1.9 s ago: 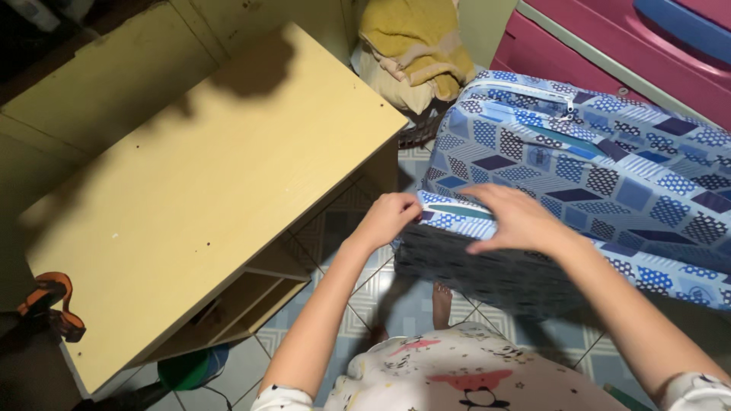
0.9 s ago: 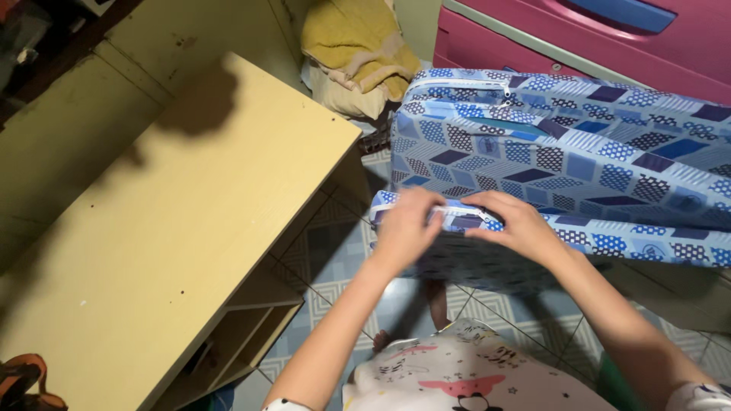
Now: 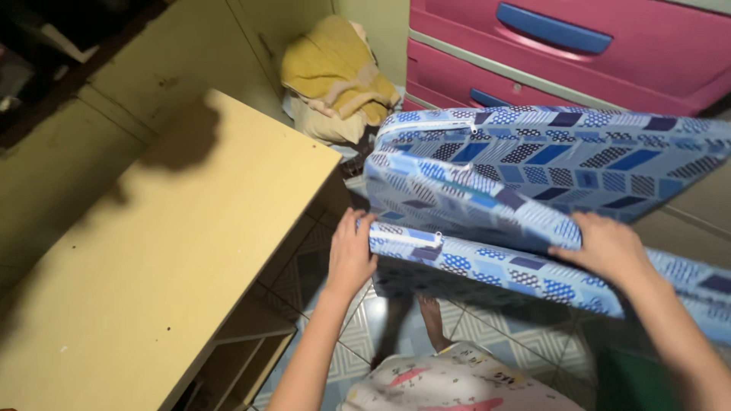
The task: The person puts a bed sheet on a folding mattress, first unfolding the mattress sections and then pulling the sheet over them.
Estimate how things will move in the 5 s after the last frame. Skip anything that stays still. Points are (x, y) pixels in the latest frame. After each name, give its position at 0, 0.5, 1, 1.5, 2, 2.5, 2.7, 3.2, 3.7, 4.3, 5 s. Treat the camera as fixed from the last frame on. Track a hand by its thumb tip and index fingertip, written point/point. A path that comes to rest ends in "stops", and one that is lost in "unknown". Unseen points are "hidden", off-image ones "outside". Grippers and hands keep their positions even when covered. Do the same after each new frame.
blue patterned folding mattress: (543, 223) (536, 284) (523, 294) (513, 291) (586, 344) (569, 408) (521, 408) (392, 386) (279, 320) (291, 248) (282, 235)
left hand: (373, 252)/(374, 214) (444, 324)/(486, 281) (459, 334)/(484, 308) (437, 341)/(464, 317) (509, 342)/(533, 326) outside/(511, 392) outside/(488, 388) outside outside/(211, 380) (285, 279)/(249, 244) (271, 281)/(227, 243)
right hand: (552, 253)/(574, 217) (544, 323)/(567, 294) (591, 223)/(612, 180) (596, 218)/(631, 195) (631, 318)/(650, 306) (600, 398)/(612, 382) (552, 399)/(563, 382) (389, 362)/(391, 353) (249, 313)/(227, 300) (344, 226)/(336, 194) (368, 186)/(393, 121)

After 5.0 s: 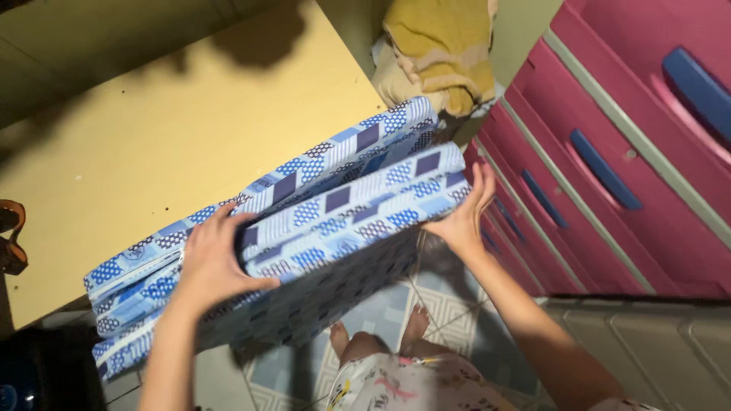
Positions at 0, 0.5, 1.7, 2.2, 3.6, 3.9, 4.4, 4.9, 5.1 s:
blue patterned folding mattress: (303, 223) (299, 230) (335, 189) (319, 190) stops
pastel unicorn fitted sheet: hidden hidden hidden (529, 151) (513, 159) (519, 161) (516, 159) (517, 167) (522, 172)
pink drawer with blue handle: (544, 200) (544, 200) (536, 174) (536, 190) (502, 170) stops
left hand: (271, 274)/(245, 213) (235, 212)/(214, 208) (317, 199)/(324, 175) (307, 201)/(305, 183) (359, 222)/(354, 150) (360, 220)/(356, 150) (366, 217)/(357, 147) stops
right hand: (414, 217)/(478, 168) (414, 206)/(460, 150) (549, 195)/(545, 191) (532, 207)/(538, 202) (538, 152)/(544, 160) (521, 162)/(543, 161) (510, 180)/(524, 168) (549, 161)/(549, 163) (553, 150)/(549, 162)

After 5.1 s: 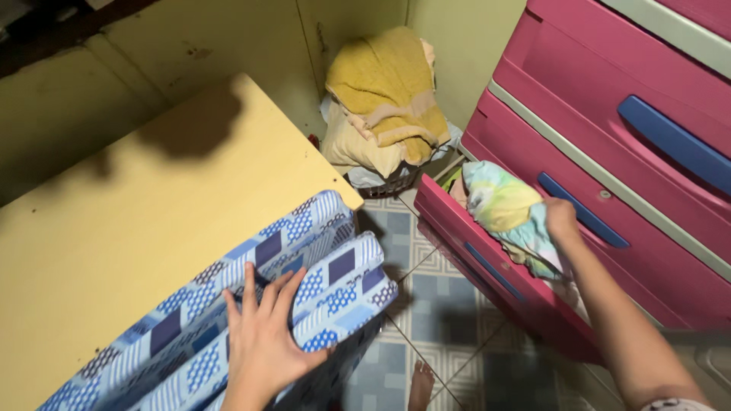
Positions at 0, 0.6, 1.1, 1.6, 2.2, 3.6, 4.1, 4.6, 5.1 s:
pastel unicorn fitted sheet: (514, 217) (526, 326) (470, 331) (187, 299) (195, 366) (208, 371) stops
pink drawer with blue handle: (493, 272) (493, 272) (493, 272) (493, 272) (493, 272) (493, 262) (489, 257) (495, 253) (495, 253)
white and grey cloth with pink trim: hidden hidden hidden hidden hidden (542, 242) (542, 242) (541, 238) (501, 204)
left hand: (327, 348)/(301, 265) (335, 355)/(306, 273) outside/(377, 325) (214, 368)/(114, 310) (129, 384)/(14, 379) (259, 392)/(198, 341) (261, 396)/(198, 348) (262, 397)/(199, 355) outside/(197, 372)
right hand: (546, 193)/(543, 205) (556, 311)/(558, 308) (525, 293)/(493, 271) (366, 355)/(380, 292) (321, 348)/(329, 295) (542, 266)/(503, 263) (529, 253)/(507, 243) (544, 253)/(544, 250) (474, 205)/(478, 197)

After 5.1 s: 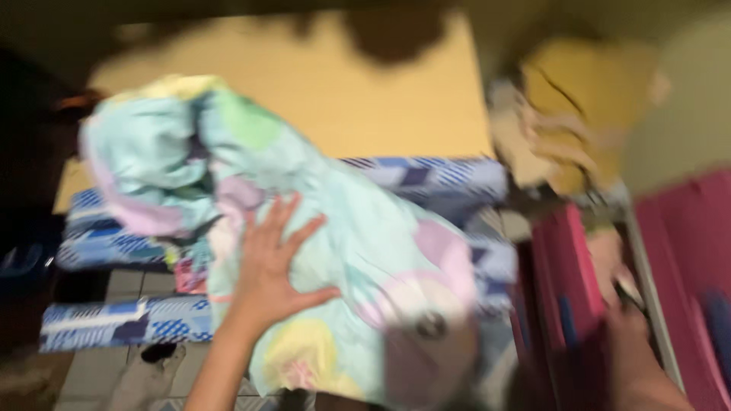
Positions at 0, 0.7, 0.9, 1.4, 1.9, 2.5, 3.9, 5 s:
white and grey cloth with pink trim: (628, 291) (635, 304) (629, 321) (616, 314) (650, 374) (586, 201) outside (389, 133)
left hand: (339, 290)/(320, 218) (316, 280)/(311, 215) (273, 215)/(285, 204) (430, 274)/(431, 195) (604, 327)/(651, 322) (510, 136)/(528, 124) outside (413, 212)/(401, 169)
right hand: (595, 272)/(604, 268) (641, 306)/(641, 314) (628, 321)/(625, 320) (591, 339)/(590, 333) (566, 328)/(561, 316) (614, 305)/(651, 275) (492, 303)/(532, 259) (522, 231)/(522, 209)

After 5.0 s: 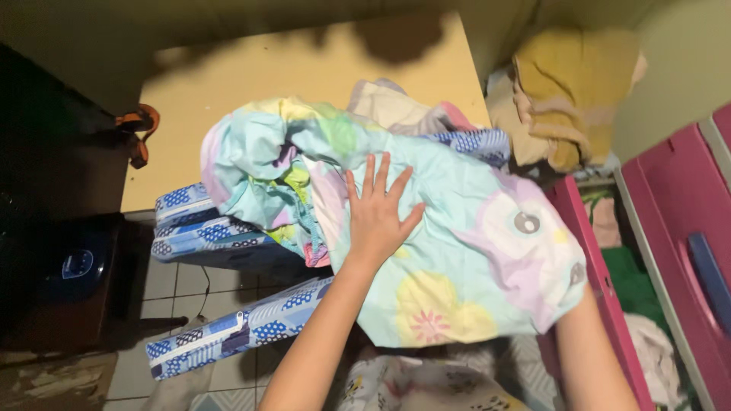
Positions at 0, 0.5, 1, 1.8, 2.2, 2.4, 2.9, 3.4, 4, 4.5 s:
blue patterned folding mattress: (274, 268) (274, 268) (246, 319) (249, 292) stops
pastel unicorn fitted sheet: (388, 217) (388, 217) (369, 217) (357, 207) (342, 222) (329, 240) (347, 219) (469, 222) outside (329, 380)
left hand: (424, 206)/(409, 168) (350, 269)/(337, 235) (312, 277)/(295, 256) (205, 208)/(199, 187) (202, 332)/(166, 307) (236, 349)/(193, 314) (236, 359)/(196, 320) (250, 339)/(225, 307) (266, 317)/(229, 271) (289, 331)/(299, 305)
right hand: (522, 217)/(520, 198) (411, 318)/(401, 243) (421, 282)/(412, 248) (446, 267)/(460, 240) (447, 222)/(462, 201) (331, 219)/(323, 185) (241, 225)/(222, 216) (421, 224)/(427, 209) (391, 340)/(400, 319) (291, 328)/(295, 306)

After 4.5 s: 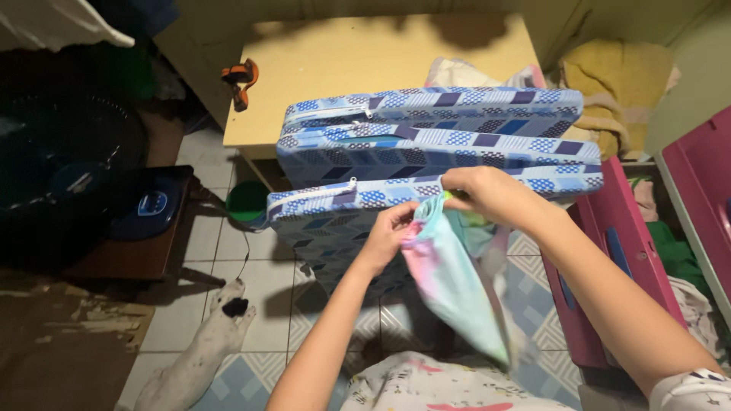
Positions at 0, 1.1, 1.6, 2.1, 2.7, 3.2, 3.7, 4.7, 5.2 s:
blue patterned folding mattress: (434, 160) (434, 160) (434, 160) (434, 160) (434, 160) (434, 160) (434, 160) (396, 145) (418, 174)
pastel unicorn fitted sheet: (457, 268) (391, 306) (404, 275) (408, 265) (368, 293) (375, 260) (420, 238) (405, 255) (410, 274)
left hand: (421, 229)/(428, 210) (333, 298)/(330, 298) (276, 304)/(272, 295) (290, 279)/(287, 264) (279, 279)/(283, 270) (285, 247)/(285, 239) (281, 195)/(285, 187) (285, 242)/(297, 234) (327, 270)/(319, 259)
right hand: (447, 205)/(450, 190) (443, 304)/(429, 283) (496, 150)/(493, 141) (425, 194)/(437, 192) (289, 219)/(288, 196) (369, 145)/(369, 133) (466, 134)/(469, 136) (353, 158)/(335, 99) (375, 197)/(371, 158)

